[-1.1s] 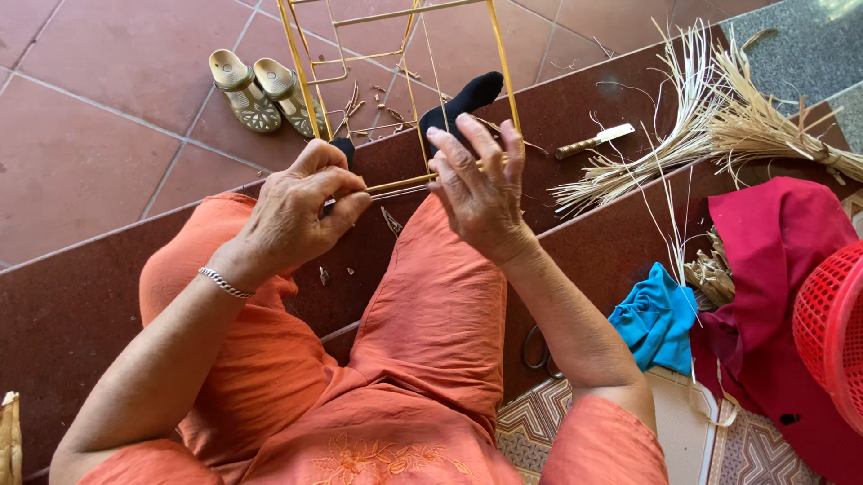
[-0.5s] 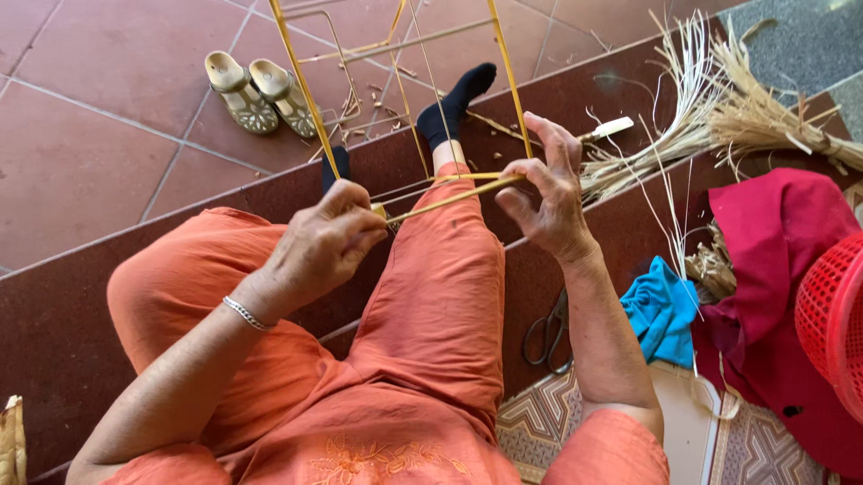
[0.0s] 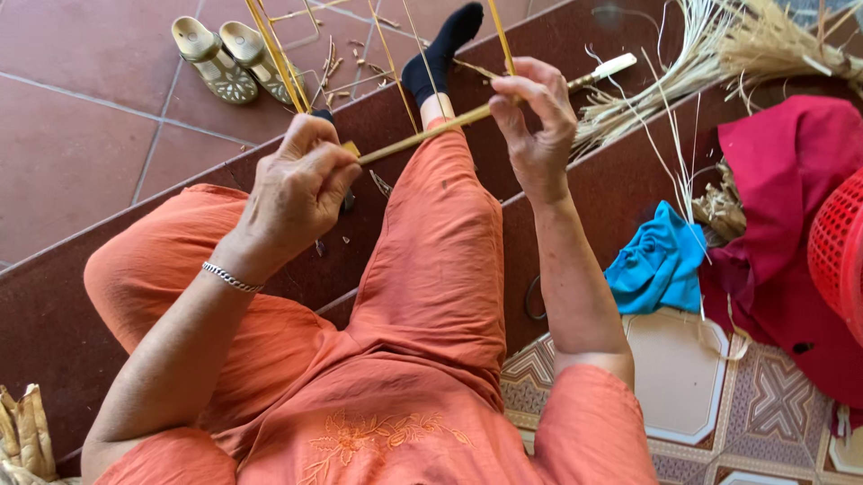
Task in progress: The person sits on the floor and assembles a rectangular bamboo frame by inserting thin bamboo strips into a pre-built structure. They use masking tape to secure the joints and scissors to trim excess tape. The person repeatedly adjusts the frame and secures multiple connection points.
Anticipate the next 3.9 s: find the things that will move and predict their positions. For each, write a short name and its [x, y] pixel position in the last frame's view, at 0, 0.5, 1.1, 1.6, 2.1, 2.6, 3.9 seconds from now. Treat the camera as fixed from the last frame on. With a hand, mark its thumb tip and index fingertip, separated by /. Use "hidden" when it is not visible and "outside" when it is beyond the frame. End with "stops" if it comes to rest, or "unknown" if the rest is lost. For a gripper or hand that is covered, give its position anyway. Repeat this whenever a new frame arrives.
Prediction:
rectangular yellow frame: [384, 61] [395, 102] [363, 118] [361, 67] [353, 73] [349, 71] [357, 73]
roll of masking tape: [344, 154] [313, 148] [275, 140] [252, 137] [250, 149] [256, 146] [307, 136]
dark metal scissors: [537, 296] [537, 296] [554, 298] [569, 287] [379, 239] [291, 195] [567, 316]
left hand: [360, 169]/[351, 162] [348, 143]/[339, 144] [274, 135]/[255, 77] [252, 98]/[253, 72] [260, 114]/[253, 107] [262, 119]/[255, 113] [304, 107]/[295, 117]
right hand: [489, 107]/[493, 95] [500, 100]/[503, 86] [542, 314]/[562, 305] [559, 290]/[581, 278] [419, 247]/[369, 206] [329, 202]/[312, 164] [555, 320]/[583, 304]

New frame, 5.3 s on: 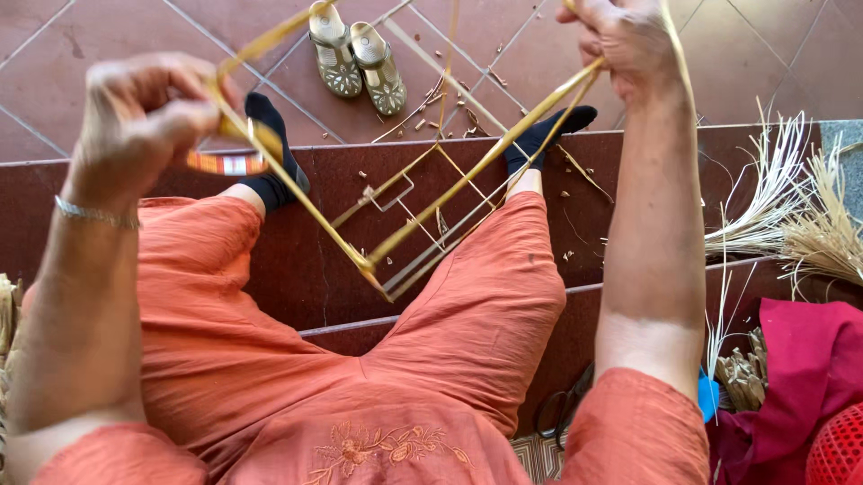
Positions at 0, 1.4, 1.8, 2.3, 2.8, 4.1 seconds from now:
rectangular yellow frame: [438, 141] [473, 119] [463, 109] [463, 109] [463, 109] [484, 103]
roll of masking tape: [233, 145] [356, 187] [389, 178] [367, 178] [361, 124] [335, 16]
left hand: [203, 108]/[210, 119] [352, 161]/[355, 160] [375, 178]/[387, 162] [355, 213]/[349, 186] [341, 106]/[355, 84] [428, 50]/[419, 36]
right hand: outside/[574, 10] [456, 206]/[461, 235] [408, 176]/[411, 160] [425, 145]/[429, 150] [519, 44]/[525, 58] [563, 19]/[579, 15]

